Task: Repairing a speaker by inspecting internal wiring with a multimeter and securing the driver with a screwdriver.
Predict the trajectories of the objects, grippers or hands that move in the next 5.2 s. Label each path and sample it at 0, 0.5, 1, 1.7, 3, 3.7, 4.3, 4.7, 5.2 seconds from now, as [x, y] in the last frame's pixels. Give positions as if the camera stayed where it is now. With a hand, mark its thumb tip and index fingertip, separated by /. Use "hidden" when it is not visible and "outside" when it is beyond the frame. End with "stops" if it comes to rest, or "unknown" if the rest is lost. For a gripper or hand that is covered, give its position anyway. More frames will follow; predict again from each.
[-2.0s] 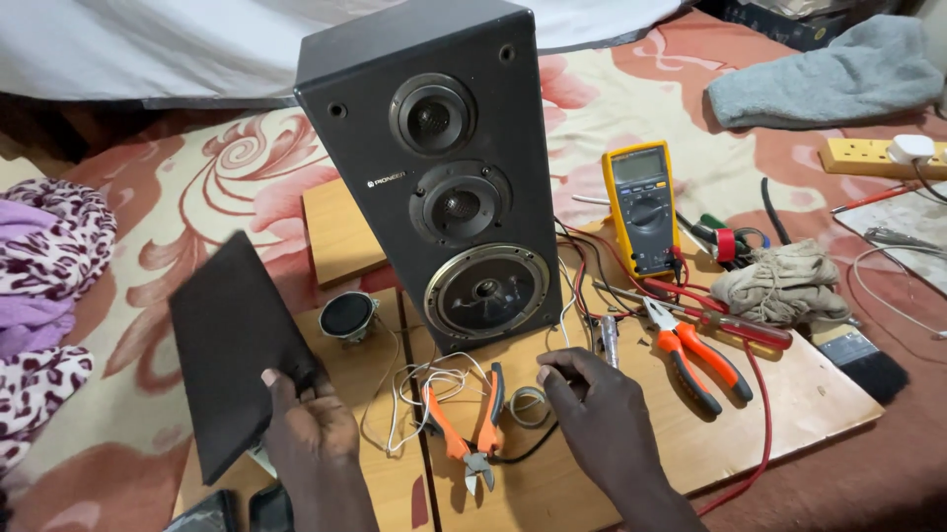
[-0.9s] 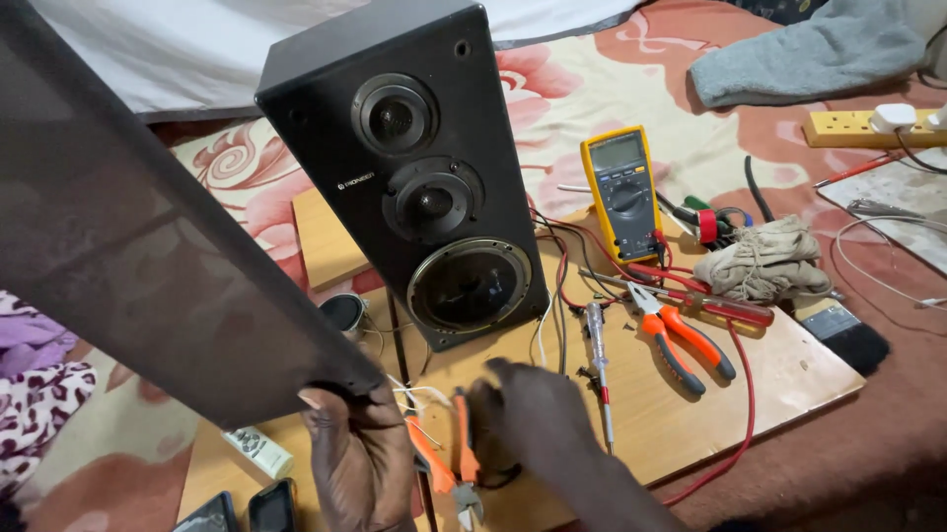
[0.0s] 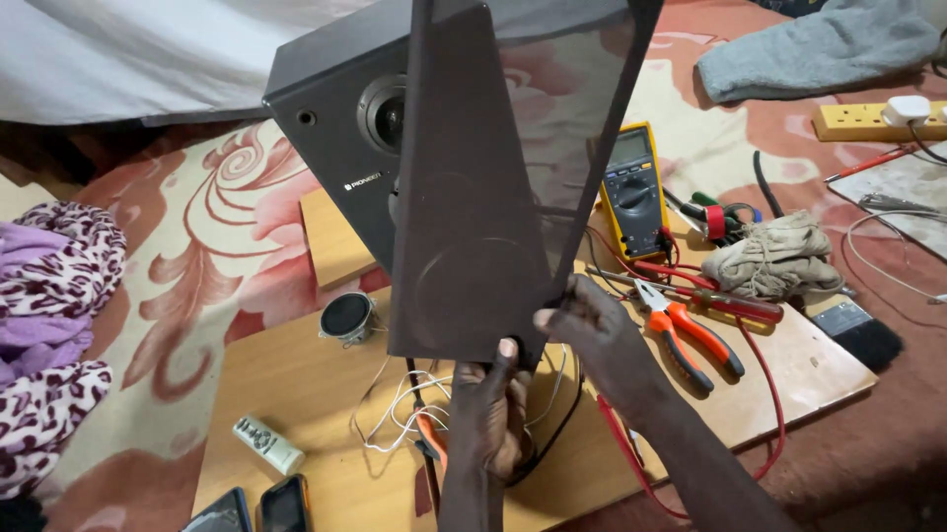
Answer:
black fabric speaker grille: [500, 185] [436, 209] [429, 210] [417, 191] [404, 189] [405, 188] [427, 187] [440, 193] [428, 190]
thin white wire: [400, 411] [400, 411] [400, 411] [353, 402] [361, 408] stops
left hand: [509, 342]/[494, 318] [431, 351]/[418, 344] [423, 352]/[425, 342] [417, 344]/[419, 337] [413, 346]/[420, 340] [413, 342]/[420, 336] [424, 345]/[428, 338] [429, 343]/[434, 335] [428, 342]/[426, 334]
right hand: [543, 314]/[530, 302] [533, 319]/[529, 303] [540, 306]/[538, 284] [553, 324]/[544, 322] [582, 331]/[574, 309] [567, 336]/[571, 319] [540, 298]/[552, 276] [548, 301]/[552, 295] [544, 300]/[550, 291]

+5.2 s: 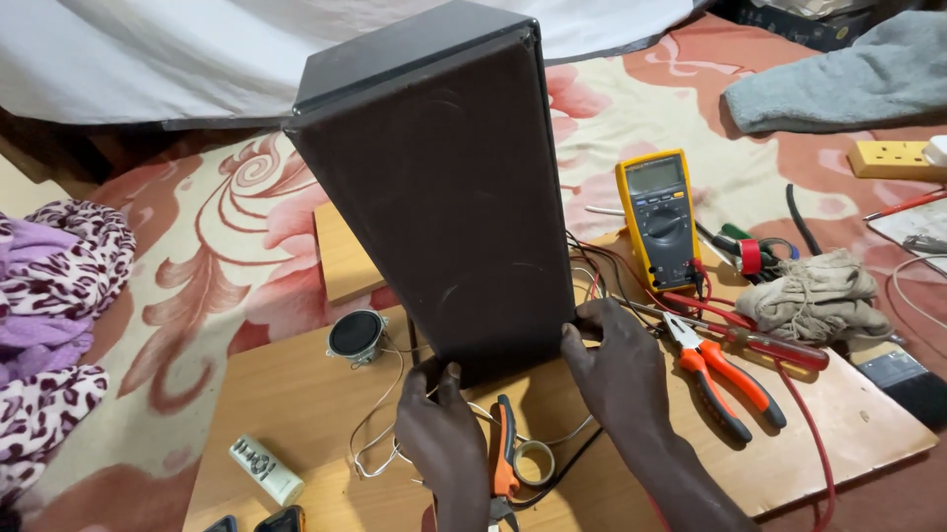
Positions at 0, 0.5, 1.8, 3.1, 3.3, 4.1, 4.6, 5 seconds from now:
black fabric speaker grille: [456, 210] [455, 209] [446, 247] [440, 248] [434, 247] [462, 228] [464, 224] [473, 226]
left hand: [448, 371]/[445, 362] [443, 369]/[447, 360] [448, 367]/[452, 358] [449, 361]/[430, 331] [438, 353]/[432, 328] [443, 353]/[429, 321] [457, 380]/[443, 330] [451, 391]/[453, 340]
right hand: [573, 332]/[579, 323] [571, 330]/[576, 320] [507, 89]/[519, 27] [489, 89]/[471, 23] [483, 82]/[471, 19] [575, 304]/[564, 266] [564, 339]/[558, 300] [571, 349]/[568, 308]

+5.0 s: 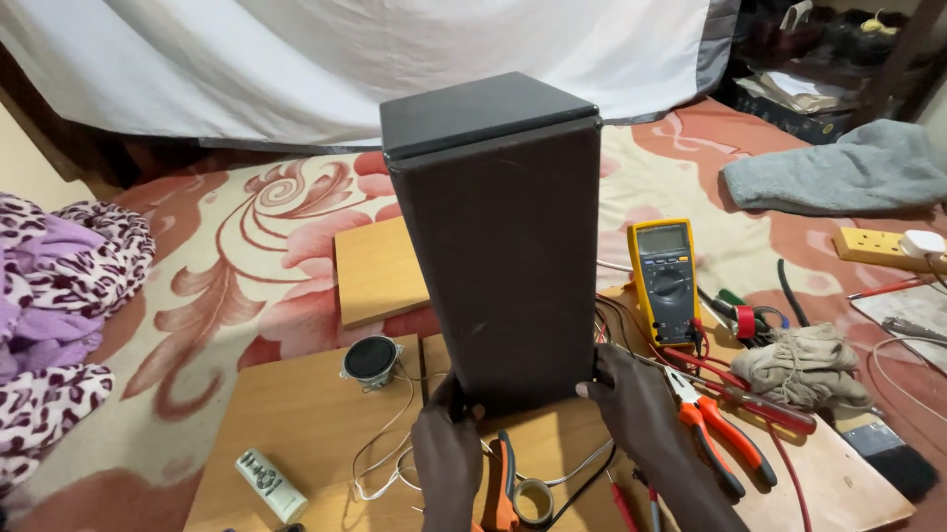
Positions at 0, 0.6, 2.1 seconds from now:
black fabric speaker grille: [507, 269] [531, 280] [533, 282]
left hand: [466, 421]/[470, 372] [440, 269]/[400, 232] [582, 497]/[586, 483]
right hand: [580, 391]/[579, 352] [598, 372]/[599, 326] [731, 429]/[717, 419]

